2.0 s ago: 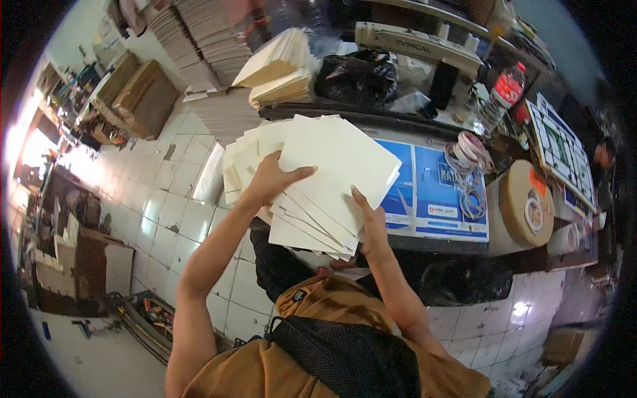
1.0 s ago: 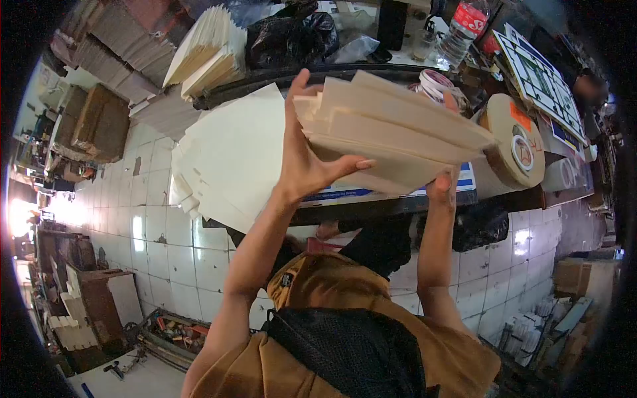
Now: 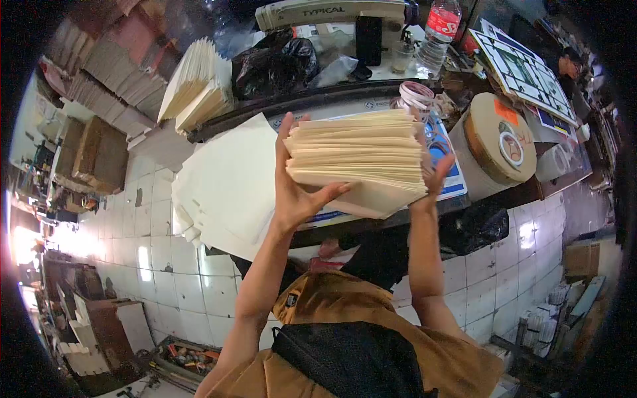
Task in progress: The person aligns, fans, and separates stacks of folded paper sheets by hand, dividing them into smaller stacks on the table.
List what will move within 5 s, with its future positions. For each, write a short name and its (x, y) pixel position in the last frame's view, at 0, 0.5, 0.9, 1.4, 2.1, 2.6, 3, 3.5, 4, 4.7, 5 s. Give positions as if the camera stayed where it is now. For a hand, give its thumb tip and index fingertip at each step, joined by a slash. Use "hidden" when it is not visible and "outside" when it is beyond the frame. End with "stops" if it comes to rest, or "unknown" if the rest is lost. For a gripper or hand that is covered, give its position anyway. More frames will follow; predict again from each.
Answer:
stack of folded cream paper sheets: (356, 159) (355, 146) (352, 164) (356, 157) (355, 162) (355, 165) (376, 170) (370, 160) (358, 162) (369, 169) (398, 161)
left hand: (354, 190)/(289, 116) (331, 210)/(301, 166) (335, 206)/(294, 153) (338, 195)/(307, 153) (323, 176)/(290, 155) (341, 194)/(289, 139) (373, 204)/(301, 137) (356, 178)/(322, 135) (355, 174)/(305, 97) (375, 194)/(373, 141) (376, 213)/(347, 165)
right hand: (460, 155)/(410, 120) (298, 234)/(306, 139) (483, 167)/(447, 109) (456, 140)/(419, 109) (422, 146)/(390, 118) (453, 205)/(455, 147) (437, 153)/(413, 126) (436, 152)/(398, 123) (375, 206)/(402, 142) (377, 205)/(386, 169) (427, 178)/(449, 154)

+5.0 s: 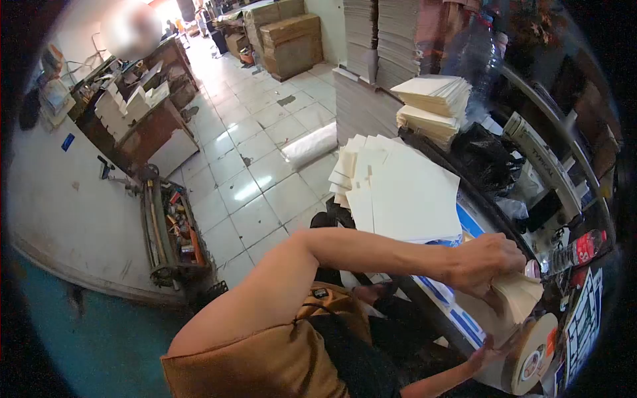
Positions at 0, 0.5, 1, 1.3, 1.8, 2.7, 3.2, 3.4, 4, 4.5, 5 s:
stack of folded cream paper sheets: (501, 298) (479, 293) (484, 292) (484, 290) (482, 288) (497, 296) (493, 293) stops
left hand: (491, 310)/(510, 274) (455, 288)/(472, 250) (457, 296)/(472, 241) (455, 291)/(469, 242) (503, 292)/(525, 227) (480, 312)/(515, 273) (487, 301)/(516, 270) (490, 295)/(516, 268) (491, 292)/(514, 272) (484, 301)/(515, 269) (500, 287)/(511, 271)
right hand: (487, 327)/(510, 327) (472, 325)/(497, 317) (470, 330)/(501, 315) (480, 324)/(495, 312) (472, 326)/(503, 312) (471, 338)/(490, 328) (471, 338)/(480, 334) (463, 341)/(475, 335) (467, 337)/(486, 328) (468, 333)/(481, 327) (473, 327)/(510, 308)

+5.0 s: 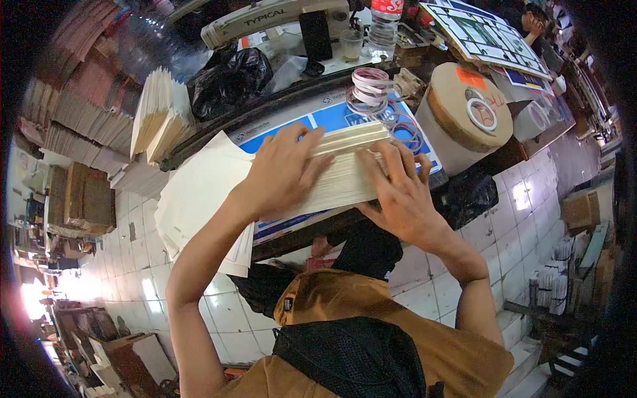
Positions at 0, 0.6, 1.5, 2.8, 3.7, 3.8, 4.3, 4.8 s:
stack of folded cream paper sheets: (330, 174) (322, 180) (321, 182) (322, 186) (322, 186) (324, 188) (318, 187) (330, 185)
left hand: (326, 159)/(319, 131) (327, 150)/(323, 135) (327, 152)/(325, 129) (324, 139)/(318, 127) (336, 164)/(325, 125) (344, 204)/(322, 129) (301, 228)/(285, 153) (300, 228)/(237, 170)
right hand: (366, 204)/(365, 152) (367, 210)/(364, 155) (365, 213)/(363, 164) (359, 220)/(357, 172) (360, 216)/(351, 146) (357, 213)/(352, 137) (352, 209)/(349, 142) (415, 190)/(388, 131)

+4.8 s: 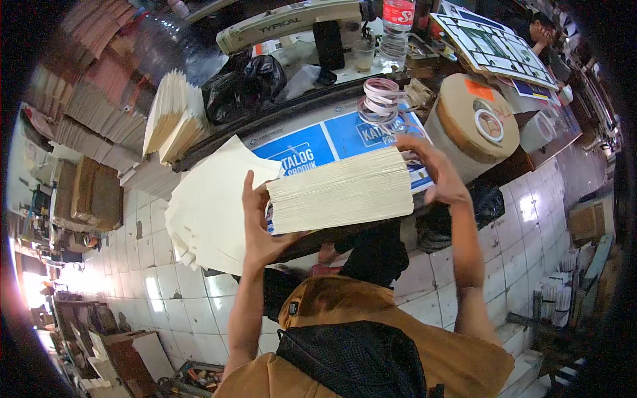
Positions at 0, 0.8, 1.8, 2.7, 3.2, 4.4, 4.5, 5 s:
stack of folded cream paper sheets: (340, 191) (342, 174) (340, 176) (340, 188) (343, 190) (341, 198) (343, 198) (339, 190)
left hand: (310, 232)/(251, 173) (323, 205)/(274, 158) (315, 220)/(260, 167) (309, 231)/(249, 146) (330, 223)/(321, 147) (310, 212)/(321, 179) (309, 213)/(321, 180) (288, 220)/(265, 162)
right hand: (422, 198)/(397, 141) (398, 200)/(397, 142) (371, 210)/(396, 155) (378, 218)/(396, 156) (374, 249)/(396, 148) (394, 226)/(386, 179) (397, 225)/(388, 182) (383, 218)/(405, 165)

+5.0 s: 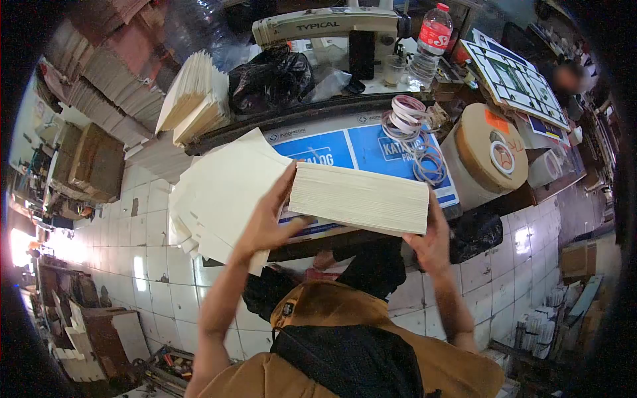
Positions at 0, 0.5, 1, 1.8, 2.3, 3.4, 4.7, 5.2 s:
stack of folded cream paper sheets: (359, 199) (353, 205) (363, 205) (370, 172) stops
stack of folded cream paper sheets: (229, 197) (229, 197) (229, 197) (229, 197) (217, 212) (221, 220) (182, 227) (221, 190)
left hand: (308, 221)/(294, 160) (321, 233)/(292, 161) (343, 224)/(343, 187) (165, 257)/(166, 214) (200, 163)/(201, 170) (164, 211)/(190, 216) (163, 284)/(151, 255) (191, 225)/(172, 200)
right hand: (402, 232)/(427, 185) (382, 229)/(416, 190) (390, 223)/(399, 198) (388, 190)/(405, 182) (277, 238)/(274, 228) (236, 205)/(258, 191) (230, 226)/(239, 190) (268, 190)/(279, 155)

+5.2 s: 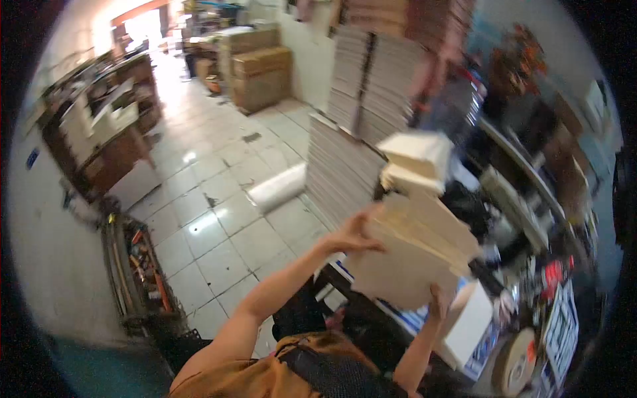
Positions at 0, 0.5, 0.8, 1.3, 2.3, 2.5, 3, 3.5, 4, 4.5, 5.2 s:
stack of folded cream paper sheets: (410, 251) (433, 246) (453, 244) (444, 254) (433, 257) (442, 261) (434, 258) (426, 262) (431, 251) (434, 264) (422, 257)
left hand: (379, 249)/(377, 216) (398, 262)/(391, 226) (413, 265)/(400, 195) (397, 266)/(392, 199) (397, 264)/(393, 208) (418, 263)/(411, 210) (388, 254)/(375, 227) (405, 269)/(388, 223) (394, 259)/(374, 230) (421, 295)/(443, 234) (397, 275)/(382, 229)
right hand: (422, 279)/(441, 266) (426, 286)/(452, 268) (479, 293)/(475, 244) (481, 274)/(466, 247) (418, 261)/(453, 224) (511, 277)/(500, 247) (460, 281)/(452, 260) (479, 278)/(468, 249) (456, 258)/(444, 241) (408, 298)/(443, 266) (469, 304)/(472, 255)

